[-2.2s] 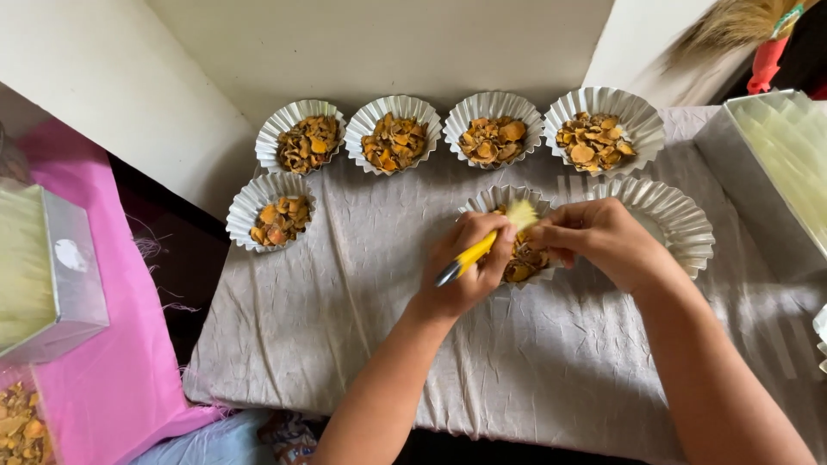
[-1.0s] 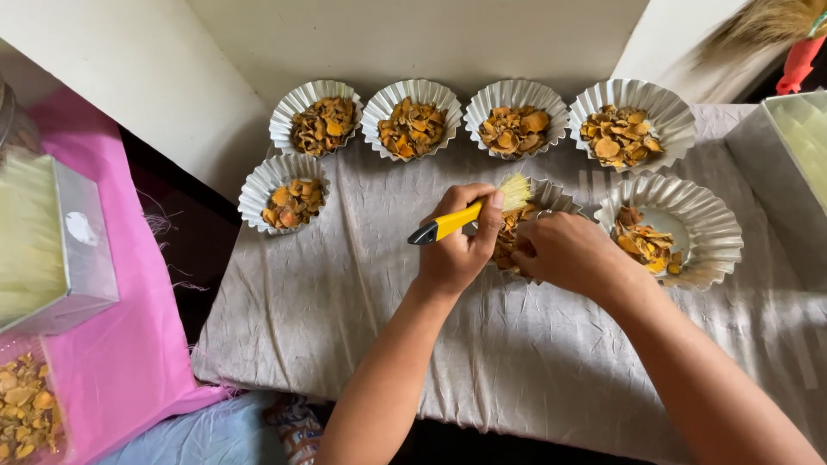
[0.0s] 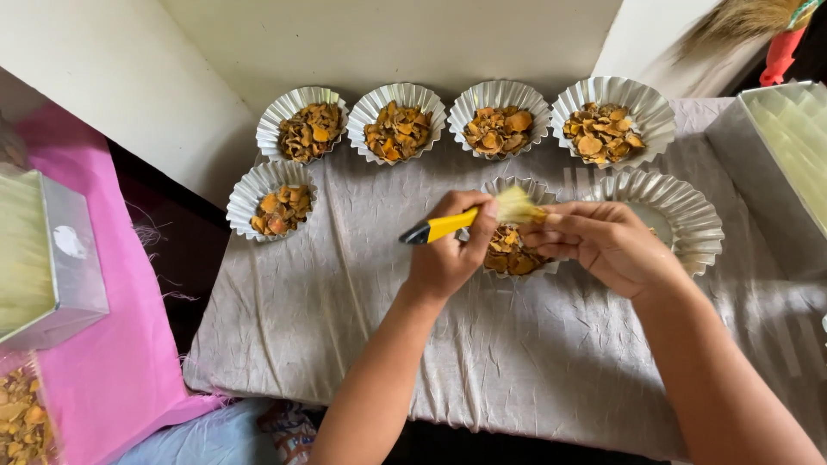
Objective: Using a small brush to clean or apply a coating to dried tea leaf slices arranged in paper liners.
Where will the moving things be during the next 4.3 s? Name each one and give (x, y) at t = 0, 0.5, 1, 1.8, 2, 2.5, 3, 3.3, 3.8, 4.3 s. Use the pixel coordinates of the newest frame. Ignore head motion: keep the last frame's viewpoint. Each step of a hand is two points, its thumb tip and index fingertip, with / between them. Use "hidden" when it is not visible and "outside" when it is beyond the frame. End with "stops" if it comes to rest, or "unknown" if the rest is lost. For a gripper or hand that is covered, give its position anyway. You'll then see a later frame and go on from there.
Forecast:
yellow-handled brush: (465, 220) (453, 217) (448, 214) (447, 217) (438, 211) (443, 211) (441, 211) (451, 217) (465, 216) (436, 204)
dried orange-brown slice: hidden hidden hidden hidden hidden hidden (536, 209) (540, 207) (548, 205) (640, 217)
left hand: (494, 212)/(491, 206) (481, 208)/(478, 195) (479, 201)/(475, 192) (477, 205)/(476, 197) (470, 197)/(469, 190) (477, 197)/(473, 191) (485, 200)/(484, 198) (490, 204)/(488, 201) (502, 206)/(499, 204) (474, 191)/(473, 189)
right hand: (557, 219)/(540, 214) (583, 234)/(583, 224) (513, 242)/(514, 241) (612, 214)/(623, 202) (545, 222)/(542, 215) (511, 239)/(518, 226) (539, 213)/(535, 211) (541, 212)/(537, 207) (551, 209)/(546, 204) (646, 213)/(649, 208)

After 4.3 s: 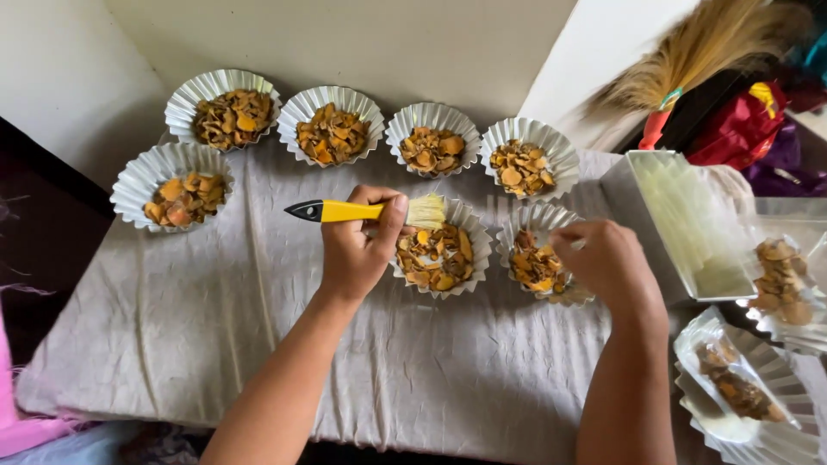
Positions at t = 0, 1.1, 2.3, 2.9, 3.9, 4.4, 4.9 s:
dried orange-brown slice: hidden hidden hidden hidden hidden (450, 228) (481, 208)
right hand: (553, 244)/(555, 239) (468, 219)/(455, 217) (423, 260)/(427, 256) (457, 242)/(458, 218) (443, 254)/(440, 242) (448, 229)/(446, 231) (497, 208)/(496, 213)

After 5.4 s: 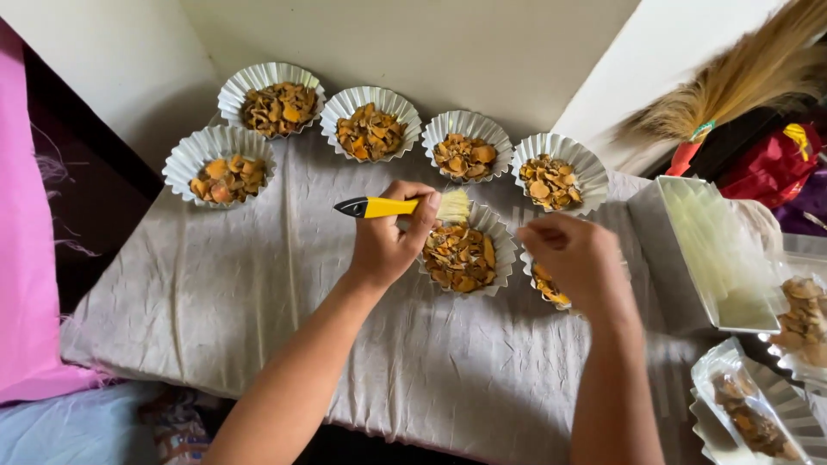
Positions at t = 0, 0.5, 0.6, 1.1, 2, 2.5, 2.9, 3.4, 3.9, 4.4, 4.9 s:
yellow-handled brush: (402, 207) (405, 207) (407, 210) (405, 208) (408, 204) (386, 195) (395, 200) (405, 209) (399, 203) stops
dried orange-brown slice: hidden hidden hidden (468, 233) (557, 250) hidden hidden hidden hidden hidden hidden
dried orange-brown slice: hidden hidden hidden hidden hidden hidden (461, 233) (479, 224) (559, 265) hidden hidden
left hand: (438, 200)/(434, 197) (441, 202)/(436, 198) (442, 204)/(438, 199) (441, 204)/(438, 202) (435, 201)/(433, 201) (418, 184)/(418, 183) (432, 193)/(430, 193) (445, 203)/(442, 204) (431, 199)/(430, 201) (426, 190)/(426, 192) (426, 193)/(427, 194)
right hand: (515, 241)/(523, 231) (447, 273)/(455, 263) (449, 268)/(454, 260) (467, 243)/(470, 243) (560, 256)/(558, 250) (444, 254)/(442, 234) (468, 242)/(463, 233) (483, 229)/(479, 213) (564, 272)/(556, 259) (449, 272)/(452, 256) (464, 245)/(461, 233)

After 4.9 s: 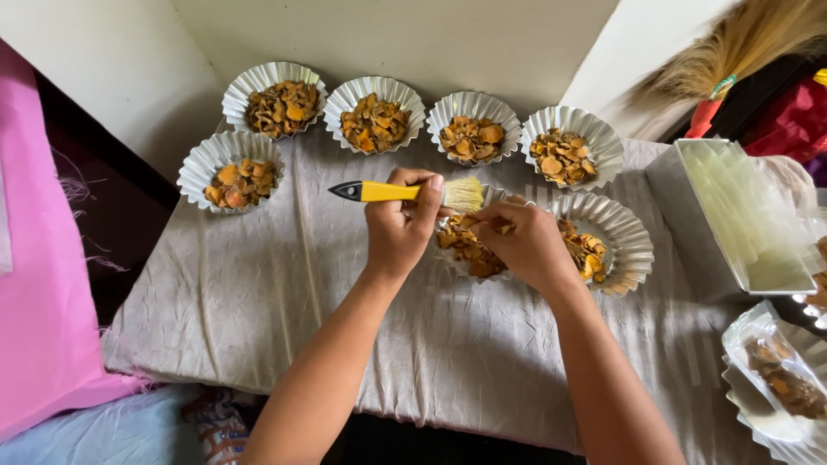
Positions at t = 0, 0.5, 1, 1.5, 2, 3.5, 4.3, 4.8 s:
yellow-handled brush: (406, 192) (393, 193) (430, 208) (413, 194) (406, 191) (405, 188) (388, 182) (414, 192)
dried orange-brown slice: (470, 222) (487, 204) (499, 217) hidden hidden hidden hidden hidden
left hand: (436, 182)/(438, 183) (429, 184)/(431, 182) (461, 202)/(459, 200) (445, 189)/(444, 188) (440, 184)/(438, 181) (436, 182)/(437, 185) (419, 170)/(423, 174) (444, 183)/(445, 187)
right hand: (479, 230)/(475, 219) (495, 216)/(493, 209) (495, 227)/(495, 217) (611, 246)/(610, 247) (470, 249)/(470, 235) (588, 234)/(583, 223) (456, 244)/(455, 232) (489, 209)/(491, 198)

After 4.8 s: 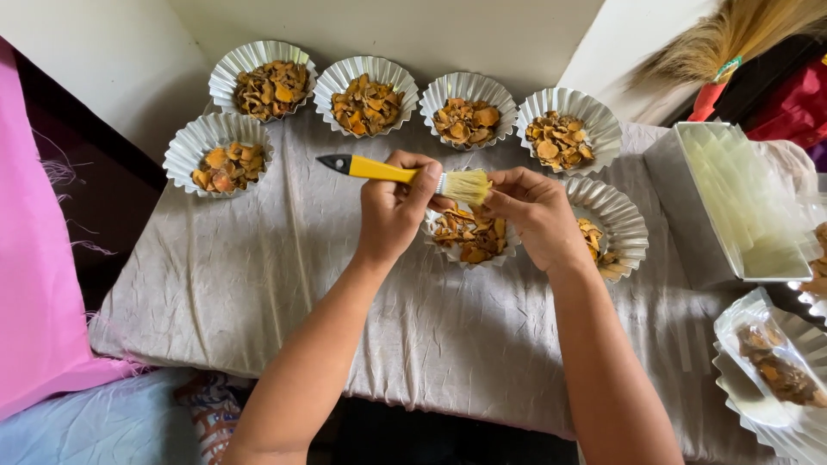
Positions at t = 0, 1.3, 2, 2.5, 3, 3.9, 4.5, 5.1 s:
yellow-handled brush: (403, 176) (393, 176) (386, 175) (391, 175) (403, 179) (412, 179) (403, 178) (422, 188)
dried orange-brown slice: hidden hidden hidden (474, 203) (486, 197) (569, 208) hidden hidden
left hand: (433, 166)/(435, 170) (426, 168)/(426, 171) (423, 165)/(422, 165) (425, 166)/(427, 170) (434, 168)/(434, 172) (441, 176)/(442, 178) (434, 167)/(434, 168) (454, 183)/(454, 185)
right hand: (481, 194)/(484, 182) (596, 216)/(589, 208) (472, 241)/(478, 234) (476, 209)/(477, 199) (487, 194)/(484, 187) (573, 206)/(581, 205) (472, 223)/(473, 218) (503, 193)/(501, 185)

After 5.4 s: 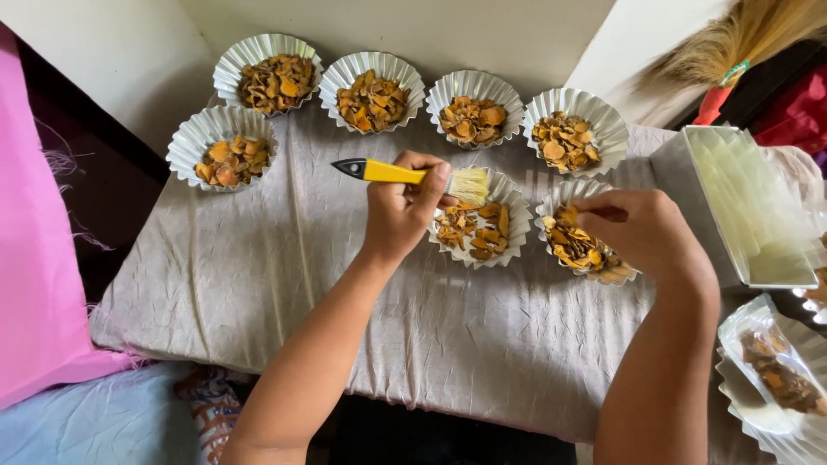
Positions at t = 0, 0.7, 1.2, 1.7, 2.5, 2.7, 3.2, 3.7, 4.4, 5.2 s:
yellow-handled brush: (411, 177) (393, 170) (408, 178) (401, 173) (386, 163) (388, 164) (403, 173) (406, 171) (426, 183) (416, 172)
dried orange-brown slice: hidden hidden hidden hidden hidden hidden (488, 193) (489, 191) (585, 222) hidden
left hand: (443, 174)/(446, 175) (426, 158)/(427, 158) (446, 170)/(448, 171) (435, 164)/(437, 167) (415, 151)/(418, 155) (419, 153)/(420, 156) (439, 166)/(441, 168) (435, 165)/(437, 170) (456, 186)/(456, 188) (443, 166)/(440, 172)
right hand: (578, 218)/(572, 211) (457, 238)/(459, 221) (489, 194)/(485, 191) (511, 185)/(504, 184) (459, 230)/(462, 200) (456, 228)/(456, 216) (484, 196)/(483, 190) (493, 197)/(491, 190) (596, 223)/(598, 223) (474, 240)/(479, 224)

